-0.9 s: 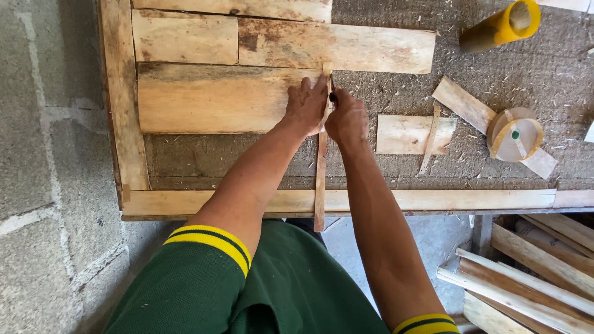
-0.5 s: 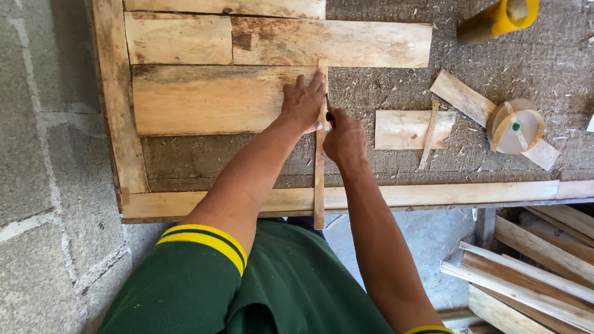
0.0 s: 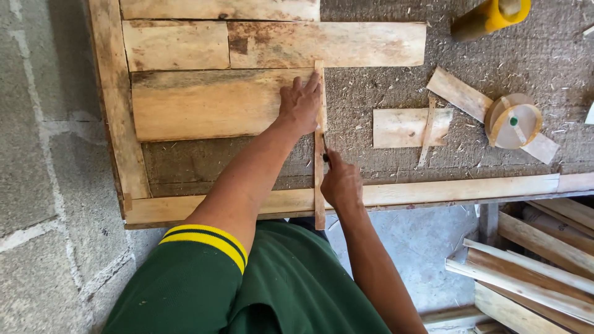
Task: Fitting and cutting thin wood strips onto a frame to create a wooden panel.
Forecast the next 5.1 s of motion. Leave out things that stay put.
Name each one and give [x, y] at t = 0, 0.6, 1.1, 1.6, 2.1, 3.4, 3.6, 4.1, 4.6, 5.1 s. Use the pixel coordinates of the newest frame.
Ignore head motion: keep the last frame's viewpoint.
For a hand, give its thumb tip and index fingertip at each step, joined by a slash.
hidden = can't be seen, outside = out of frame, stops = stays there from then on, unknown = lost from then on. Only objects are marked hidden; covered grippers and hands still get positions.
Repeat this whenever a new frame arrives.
small knife with red and black handle: [326, 154] [327, 95] [326, 91] [325, 101] [327, 147] [325, 91] [324, 89] [324, 130] [338, 132] [326, 94]
right hand: [332, 169]/[328, 151] [331, 111]/[332, 93] [329, 106]/[329, 89] [334, 116]/[327, 103] [332, 161]/[328, 144] [329, 107]/[329, 90] [330, 100]/[328, 87] [330, 143]/[325, 128] [341, 146]/[338, 131] [330, 111]/[331, 91]

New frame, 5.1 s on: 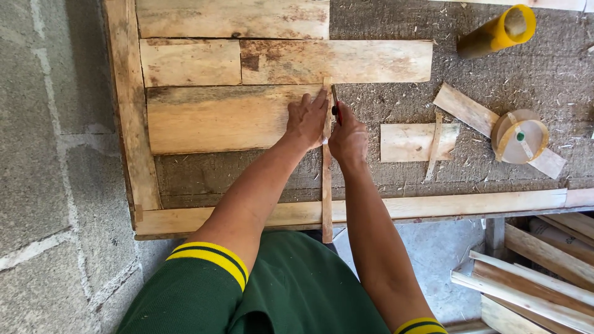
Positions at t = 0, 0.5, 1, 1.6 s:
small knife with red and black handle: [335, 107] [333, 113] [337, 156] [334, 160]
right hand: [338, 123]/[340, 104] [340, 124]/[335, 112] [343, 170]/[340, 154] [324, 183]/[332, 160]

